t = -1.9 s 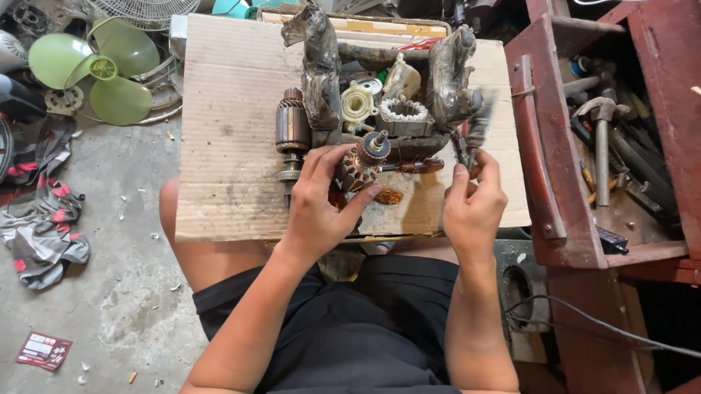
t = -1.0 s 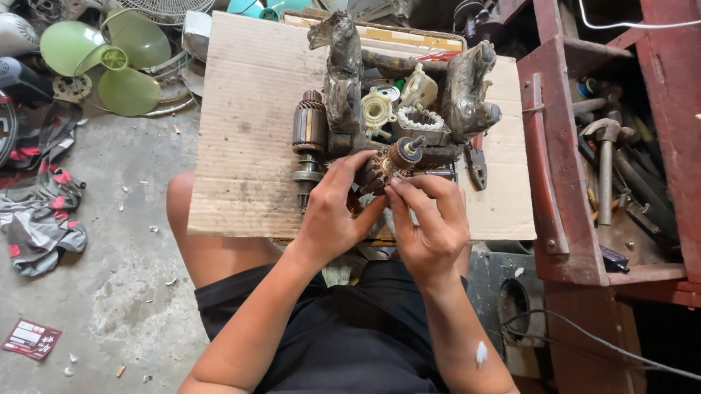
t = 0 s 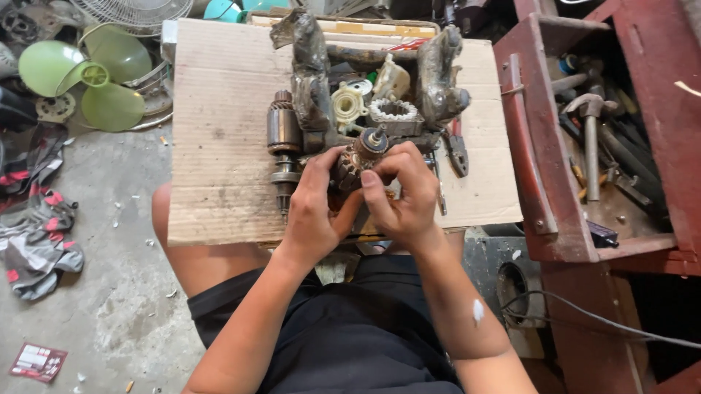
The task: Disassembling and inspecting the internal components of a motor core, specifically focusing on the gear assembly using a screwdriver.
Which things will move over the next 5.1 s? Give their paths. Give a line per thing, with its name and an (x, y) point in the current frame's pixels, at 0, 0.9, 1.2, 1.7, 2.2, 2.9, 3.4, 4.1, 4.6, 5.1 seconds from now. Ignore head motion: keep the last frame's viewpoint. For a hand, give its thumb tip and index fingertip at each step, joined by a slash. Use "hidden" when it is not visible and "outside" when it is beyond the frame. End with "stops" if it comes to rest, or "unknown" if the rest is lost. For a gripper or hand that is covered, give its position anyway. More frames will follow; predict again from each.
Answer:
motor armature with slotted core: (360, 159) (364, 148) (363, 147) (360, 147) (360, 160) (369, 163) (351, 159) (349, 164) (347, 159) (340, 153)
left hand: (364, 187)/(344, 145) (359, 178)/(343, 144) (358, 178)/(341, 145) (354, 173)/(343, 143) (363, 185)/(344, 142) (369, 191)/(352, 149) (355, 187)/(335, 143) (368, 184)/(336, 140) (349, 184)/(335, 138) (350, 181)/(327, 143)
right hand: (369, 172)/(374, 178) (365, 157)/(377, 173) (362, 155)/(377, 174) (359, 154)/(373, 175) (369, 181)/(380, 190) (377, 188)/(397, 206) (395, 170)/(384, 144) (383, 192)/(409, 219) (400, 186)/(407, 216) (417, 164)/(398, 178)

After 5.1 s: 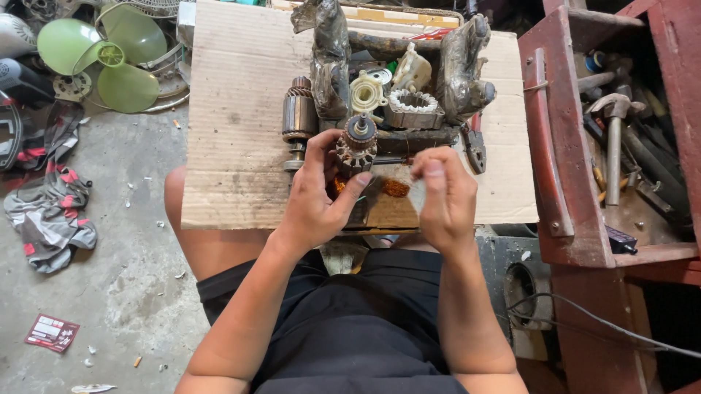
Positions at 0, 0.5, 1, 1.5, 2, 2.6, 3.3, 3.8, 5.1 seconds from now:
motor armature with slotted core: (357, 144) (365, 148) (351, 137) (372, 149) (357, 144) (360, 139) stops
left hand: (366, 173)/(345, 134) (371, 176)/(353, 133) (361, 168)/(344, 122) (373, 177)/(364, 127) (361, 172)/(347, 124) stops
right hand: (437, 158)/(415, 172) (410, 159)/(399, 157) (415, 156)/(404, 141) (391, 165)/(385, 149) (393, 177)/(392, 141) (401, 177)/(387, 169) (439, 138)/(414, 153) (376, 185)/(382, 154) (381, 184)/(369, 166)

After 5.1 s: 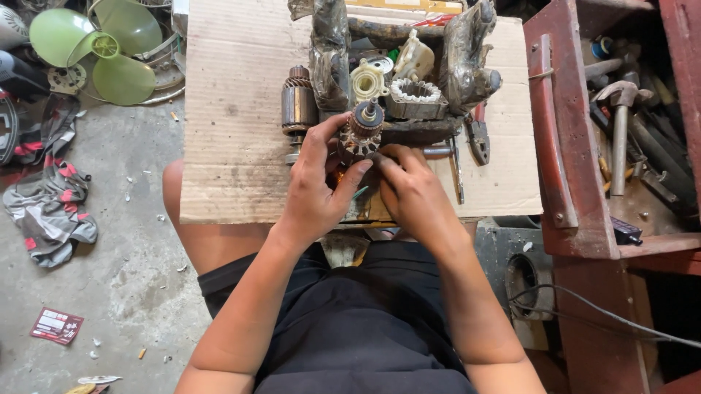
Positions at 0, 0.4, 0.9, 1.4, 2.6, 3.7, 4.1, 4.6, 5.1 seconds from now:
small bundle of copper wire: hidden hidden (442, 161) hidden (387, 179) (429, 172) (448, 170) hidden hidden
right hand: (383, 176)/(371, 157) (431, 155)/(421, 171) (415, 139)/(439, 116) (467, 141)/(439, 187) (398, 179)/(394, 165) (423, 140)/(412, 156) (415, 150)/(402, 136) (468, 152)/(443, 198) (439, 139)/(405, 184)

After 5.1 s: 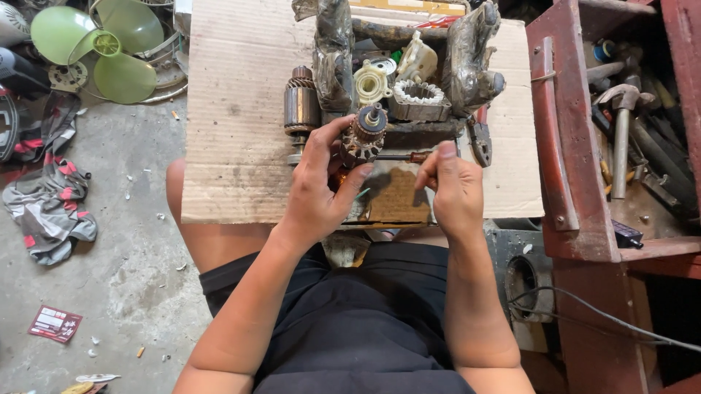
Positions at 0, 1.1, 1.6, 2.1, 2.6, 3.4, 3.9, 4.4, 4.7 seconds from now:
small bundle of copper wire: hidden hidden hidden hidden (414, 179) hidden hidden (430, 171) hidden
right hand: (443, 141)/(408, 186) (490, 149)/(455, 164) (403, 174)/(393, 170) (369, 225)/(371, 195) (417, 181)/(407, 159) (399, 154)/(390, 138) (372, 177)/(383, 183) (417, 158)/(413, 162) (459, 146)/(427, 177)

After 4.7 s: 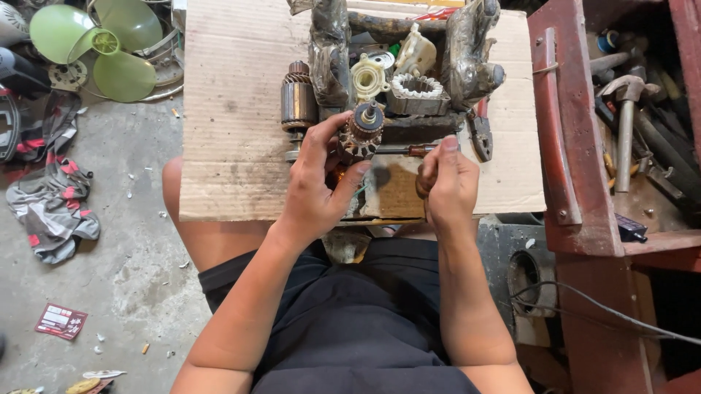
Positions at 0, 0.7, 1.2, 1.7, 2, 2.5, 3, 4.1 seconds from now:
right hand: (457, 140)/(425, 172) (441, 149)/(425, 177) (405, 158)/(403, 156) (444, 142)/(435, 165) (445, 129)/(445, 157) (468, 140)/(441, 184) (402, 172)/(386, 161) (442, 150)/(438, 189)

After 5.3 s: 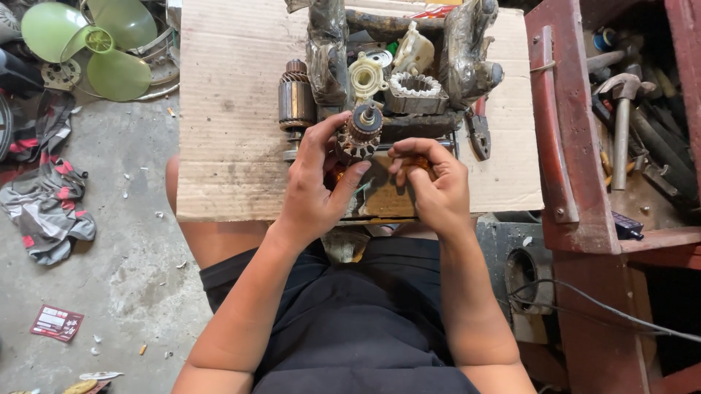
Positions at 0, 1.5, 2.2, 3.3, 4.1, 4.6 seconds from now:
small bundle of copper wire: (416, 165) (389, 166) (389, 166) (389, 166) hidden hidden
right hand: (412, 166)/(399, 147) (425, 154)/(403, 156) (396, 192)/(392, 187) (422, 166)/(419, 162) (467, 148)/(452, 191) (456, 130)/(433, 159)

